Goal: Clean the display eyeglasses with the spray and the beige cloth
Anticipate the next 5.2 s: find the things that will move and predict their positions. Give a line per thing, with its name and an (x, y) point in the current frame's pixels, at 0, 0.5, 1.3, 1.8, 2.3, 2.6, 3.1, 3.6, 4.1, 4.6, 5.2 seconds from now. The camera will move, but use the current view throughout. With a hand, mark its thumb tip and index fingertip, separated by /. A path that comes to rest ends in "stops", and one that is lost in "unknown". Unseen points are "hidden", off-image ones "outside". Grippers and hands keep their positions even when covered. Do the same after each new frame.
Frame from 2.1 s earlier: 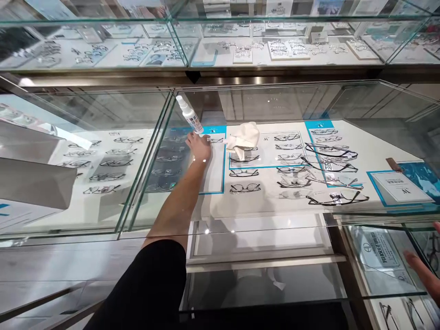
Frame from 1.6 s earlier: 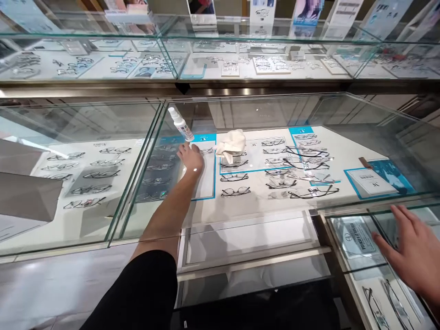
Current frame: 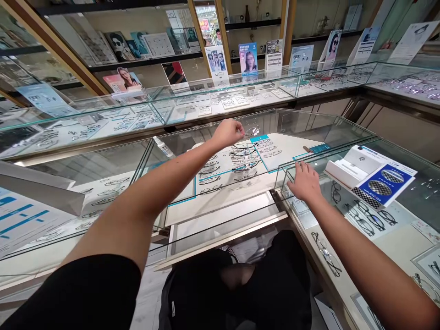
thin-framed eyeglasses: (250, 132) (247, 138) (240, 146) stops
white display case drawer: (223, 227) (223, 227) (223, 227) (223, 227) (223, 217) (225, 210) (220, 212) stops
left hand: (242, 138)/(242, 137) (243, 140)/(244, 137) (230, 178)/(233, 170) (181, 238)/(169, 195) (184, 216)/(173, 187) (186, 204)/(175, 183) (185, 202)/(176, 182) (183, 199)/(176, 182) (183, 200)/(174, 183) (186, 211)/(179, 192) (185, 211)/(178, 192)

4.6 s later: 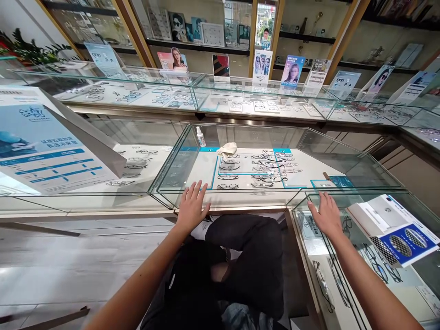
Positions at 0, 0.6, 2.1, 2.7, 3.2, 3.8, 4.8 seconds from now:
thin-framed eyeglasses: (268, 154) (268, 154) (268, 154) (222, 140) (225, 139) (224, 140) (227, 143)
left hand: (209, 202)/(208, 184) (207, 201)/(206, 183) (248, 159)/(248, 161) (212, 137)/(213, 139) (214, 137)/(215, 139) (215, 137)/(215, 140) (218, 140)/(218, 142)
right hand: (311, 201)/(320, 193) (309, 199)/(319, 192) (307, 198)/(315, 190) (219, 136)/(220, 138) (219, 138)/(220, 140) (223, 136)/(224, 140) (223, 137)/(229, 133)

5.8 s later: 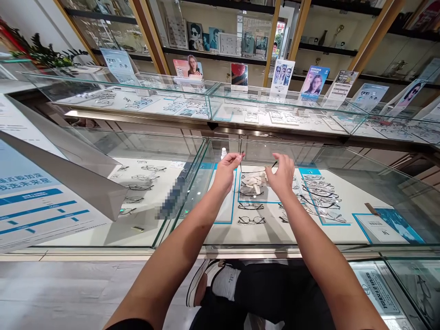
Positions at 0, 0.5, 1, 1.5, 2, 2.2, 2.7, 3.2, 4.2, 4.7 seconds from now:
thin-framed eyeglasses: (246, 159) (255, 161) (262, 161) (267, 154) (272, 154) (265, 158) (255, 163) (252, 164) (272, 152) (281, 149)
small white spray bottle: (224, 156) (224, 156) (224, 156) (223, 156) (230, 159) (231, 161) (240, 166) (242, 167) (238, 159) (222, 153)
left hand: (243, 157)/(241, 158) (254, 167)/(253, 166) unknown
right hand: (268, 168)/(270, 156) (251, 172)/(249, 165) (255, 167)/(256, 164) (262, 164)/(259, 163) (266, 163)/(263, 162) (263, 165)/(258, 166) (258, 169)/(251, 175) (256, 171)/(248, 178) (272, 156)/(264, 162) (282, 152)/(272, 156)

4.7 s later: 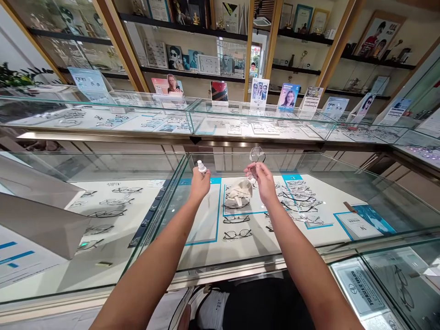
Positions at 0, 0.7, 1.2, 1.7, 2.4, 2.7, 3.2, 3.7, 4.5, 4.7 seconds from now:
thin-framed eyeglasses: (256, 161) (258, 161) (258, 161) (258, 161) (259, 161) (258, 162) (258, 162) (251, 165) (236, 177) (237, 177)
beige cleaning cloth: (239, 192) (239, 192) (239, 192) (239, 192) (239, 192) (241, 194) (236, 185) (231, 181) (226, 180) (227, 183)
left hand: (209, 172)/(206, 172) (241, 187)/(236, 170) (227, 177)/(227, 171) (214, 172)/(211, 163) (248, 197)/(248, 177) (240, 191)/(247, 186) (229, 171)/(235, 170) (225, 168)/(236, 165) (218, 163)/(231, 163) (225, 167)/(232, 171)
right hand: (257, 164)/(249, 168) (259, 162)/(252, 166) (260, 163)/(253, 167) (260, 163)/(253, 168) (261, 162)/(254, 166) (260, 162)/(253, 166) (259, 163)/(252, 167) (251, 167)/(246, 172) (234, 183)/(232, 189) (235, 181)/(233, 187)

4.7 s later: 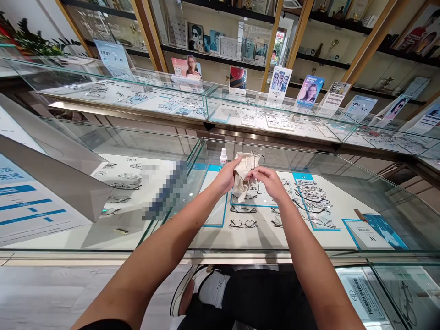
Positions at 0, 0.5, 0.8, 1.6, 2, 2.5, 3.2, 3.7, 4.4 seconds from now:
left hand: (241, 156)/(247, 161) (241, 155)/(241, 160) (245, 159)/(245, 164) (240, 155)/(241, 160) (245, 160)/(240, 165) (250, 167)/(252, 167) (251, 168)/(250, 167) (250, 164)/(250, 171) (250, 163)/(248, 168)

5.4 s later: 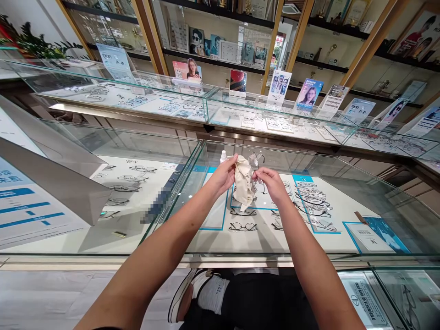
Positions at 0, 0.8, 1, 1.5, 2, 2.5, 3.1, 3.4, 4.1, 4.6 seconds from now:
thin-framed eyeglasses: (256, 167) (257, 167) (255, 167) (250, 170) (250, 171) (250, 173) (251, 175) (253, 174) (253, 173) (249, 170)
beige cleaning cloth: (242, 179) (247, 175) (246, 175) (245, 177) (250, 168) (247, 170) (247, 168) (247, 167) (248, 168) (244, 169)
left hand: (240, 156)/(240, 161) (243, 159)/(244, 165) (244, 159)/(246, 164) (251, 165)/(244, 167) (252, 170)/(254, 166) (250, 163)/(249, 169) (251, 165)/(249, 167) (249, 164)/(249, 163) (252, 170)/(250, 163) (243, 156)/(245, 164)
right hand: (256, 172)/(254, 178) (254, 173)/(251, 178) (252, 174)/(250, 180) (249, 177)/(248, 184) (250, 177)/(247, 183) (247, 179)/(245, 186) (248, 179)/(245, 184) (252, 175)/(248, 179) (252, 174)/(250, 178) (249, 177)/(247, 181)

